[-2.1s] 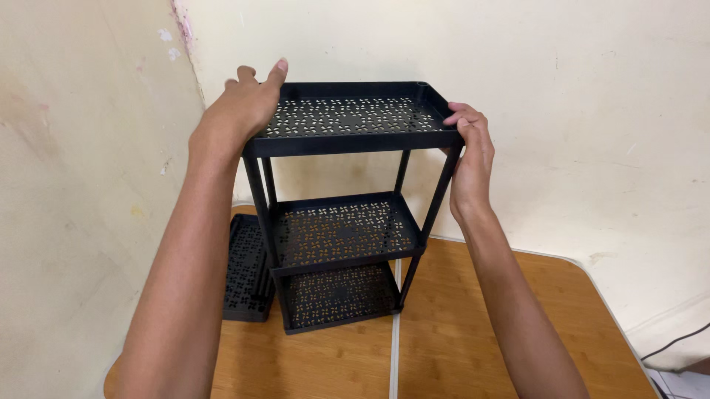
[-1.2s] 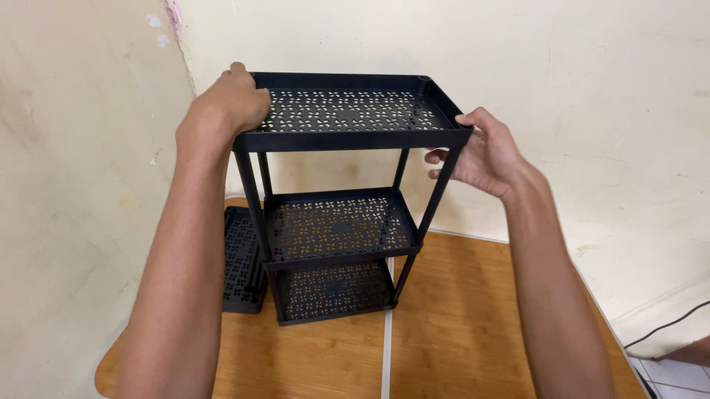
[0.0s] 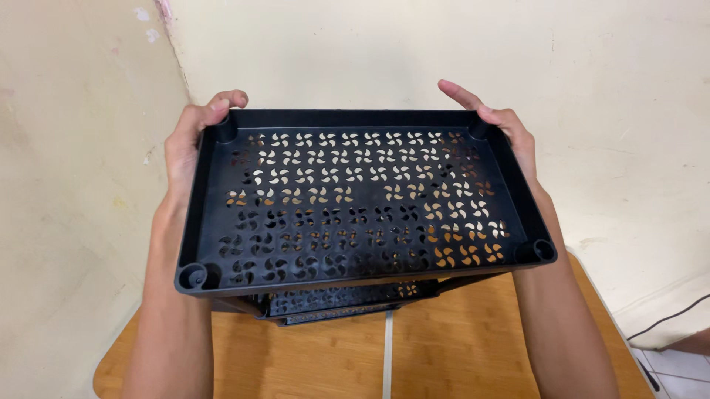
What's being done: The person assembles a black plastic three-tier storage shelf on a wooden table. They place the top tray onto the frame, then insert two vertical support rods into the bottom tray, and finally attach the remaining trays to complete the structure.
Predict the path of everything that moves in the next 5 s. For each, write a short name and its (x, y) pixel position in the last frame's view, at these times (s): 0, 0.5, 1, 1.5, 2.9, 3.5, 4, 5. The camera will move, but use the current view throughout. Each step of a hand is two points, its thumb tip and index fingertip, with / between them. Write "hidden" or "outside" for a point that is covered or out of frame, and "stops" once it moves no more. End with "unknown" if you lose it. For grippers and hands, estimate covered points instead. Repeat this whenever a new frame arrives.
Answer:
black plastic three-tier shelf: (361, 235) (349, 224) (338, 215) (326, 217) (307, 237) (320, 243) (321, 219) (324, 216)
left hand: (219, 103)/(241, 105) (226, 92)/(252, 107) (227, 42)/(223, 49) (256, 5)/outside (209, 168)/(194, 127) (225, 173)/(200, 134) (414, 94)/(394, 95) (437, 124)/(398, 100)
right hand: (484, 112)/(439, 89) (474, 84)/(458, 73) (398, 84)/(428, 59) (385, 74)/(410, 61) (252, 162)/(216, 129) (396, 123)/(416, 75) (467, 111)/(419, 147) (482, 132)/(451, 159)

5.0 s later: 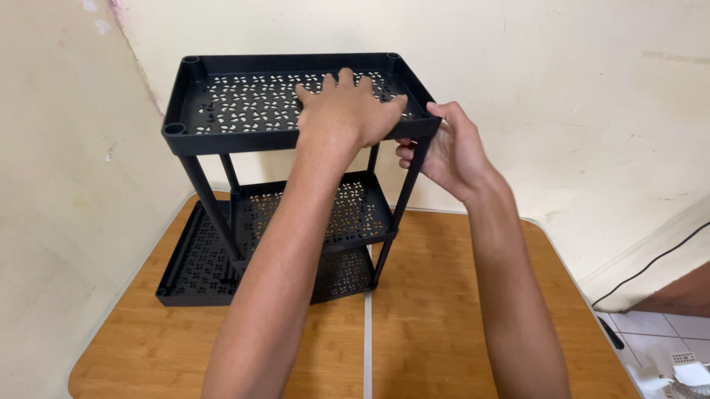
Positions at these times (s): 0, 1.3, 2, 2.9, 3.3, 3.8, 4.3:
black plastic three-tier shelf: (305, 191) (321, 228) (321, 223) (304, 202) (301, 190) (298, 190) (292, 189)
left hand: (397, 102)/(364, 85) (186, 116)/(221, 128) (210, 56)/(231, 87) (240, 41)/(245, 52) (206, 120)/(173, 94) (191, 130)/(179, 108) (182, 130)/(170, 100)
right hand: (435, 104)/(411, 131) (411, 99)/(393, 108) (341, 57)/(367, 82) (358, 90)/(368, 79) (419, 13)/(406, 59) (412, 118)/(413, 95) (416, 109)/(408, 96)

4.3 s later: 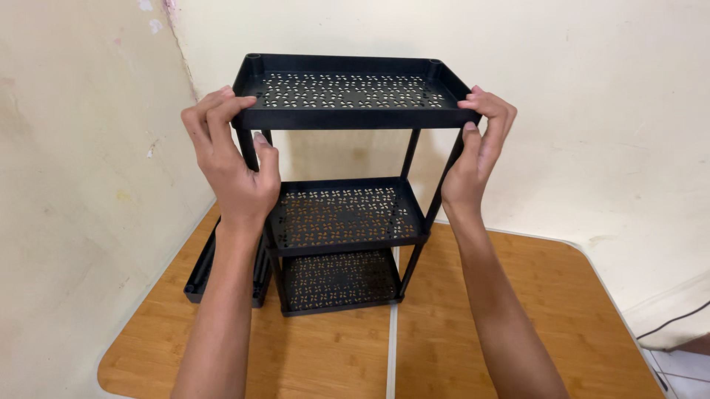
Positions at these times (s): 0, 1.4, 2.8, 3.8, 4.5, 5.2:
black plastic three-tier shelf: (347, 193) (352, 199) (493, 249) (518, 242) (539, 248) (442, 201)
left hand: (255, 134)/(250, 106) (243, 116)/(247, 149) (413, 90)/(427, 117) (521, 35)/(504, 33) (473, 164)/(476, 126) (347, 117)/(337, 87)
right hand: (470, 123)/(462, 111) (479, 113)/(455, 145) (673, 109)/(661, 136) (625, 135)/(667, 105) outside (611, 122)/(629, 106)

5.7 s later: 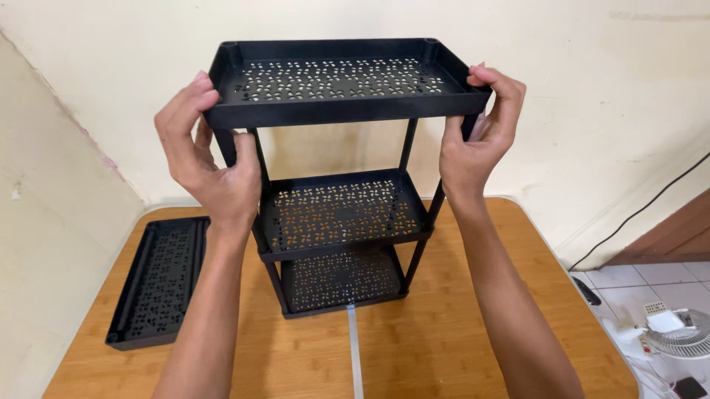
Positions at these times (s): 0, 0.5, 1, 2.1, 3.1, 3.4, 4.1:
black plastic three-tier shelf: (345, 188) (337, 182) (330, 177) (343, 207) (341, 202) (339, 197) (335, 202)
left hand: (238, 117)/(217, 95) (213, 89)/(199, 97) (194, 71)/(211, 113) (190, 125)/(201, 118) (228, 78)/(225, 53) (244, 42)/outside (222, 66)/(219, 69)
right hand: (453, 94)/(473, 75) (493, 78)/(472, 84) (459, 60)/(452, 116) (430, 80)/(422, 103) (436, 75)/(433, 61) (384, 96)/(424, 65) (441, 53)/(442, 53)

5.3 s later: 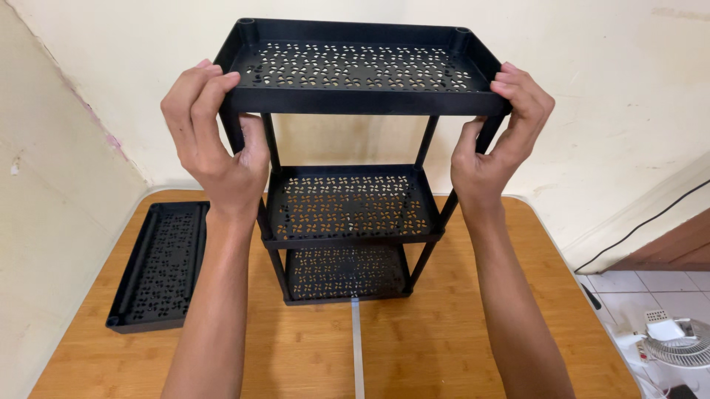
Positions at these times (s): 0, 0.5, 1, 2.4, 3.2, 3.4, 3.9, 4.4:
black plastic three-tier shelf: (355, 180) (345, 174) (350, 171) (361, 187) (353, 186) (351, 174) (360, 176) (377, 186)
left hand: (237, 110)/(232, 80) (214, 56)/(175, 61) (213, 51)/(219, 94) (247, 63)/(253, 84) (229, 47)/(242, 72) (234, 46)/(251, 68) (301, 52)/(264, 36) (307, 41)/(308, 22)
right hand: (481, 113)/(491, 89) (514, 73)/(469, 88) (488, 58)/(485, 111) (474, 60)/(457, 85) (470, 46)/(456, 63) (456, 50)/(461, 30) (430, 66)/(456, 29) (446, 77)/(424, 32)

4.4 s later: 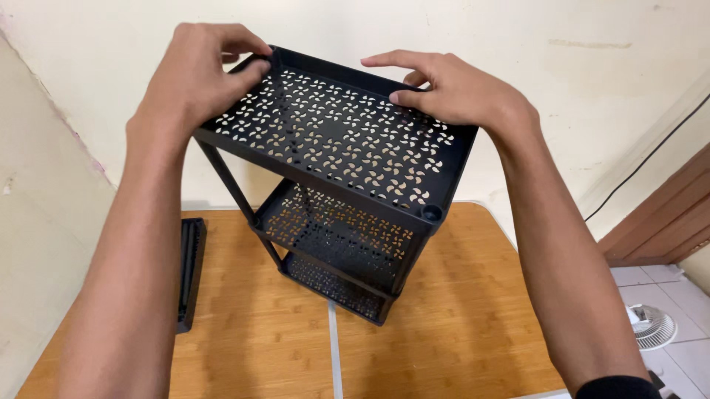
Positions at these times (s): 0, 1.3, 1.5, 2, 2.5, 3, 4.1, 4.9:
black plastic three-tier shelf: (336, 197) (444, 211) (446, 209) (445, 206) (453, 213) (472, 209) (417, 195) (403, 192)
left hand: (265, 66)/(266, 49) (435, 166)/(423, 135) (421, 175)/(421, 140) (419, 179)/(417, 149) (394, 184)/(410, 164) (432, 30)/(444, 62) (338, 46)/(346, 57) (327, 76)/(318, 86)
right hand: (393, 99)/(372, 59) (566, 148)/(543, 136) (590, 164)/(556, 148) (641, 101)/(569, 114) (507, 42)/(497, 39) (528, 49)/(494, 43) (568, 42)/(531, 53) (510, 96)/(504, 78)

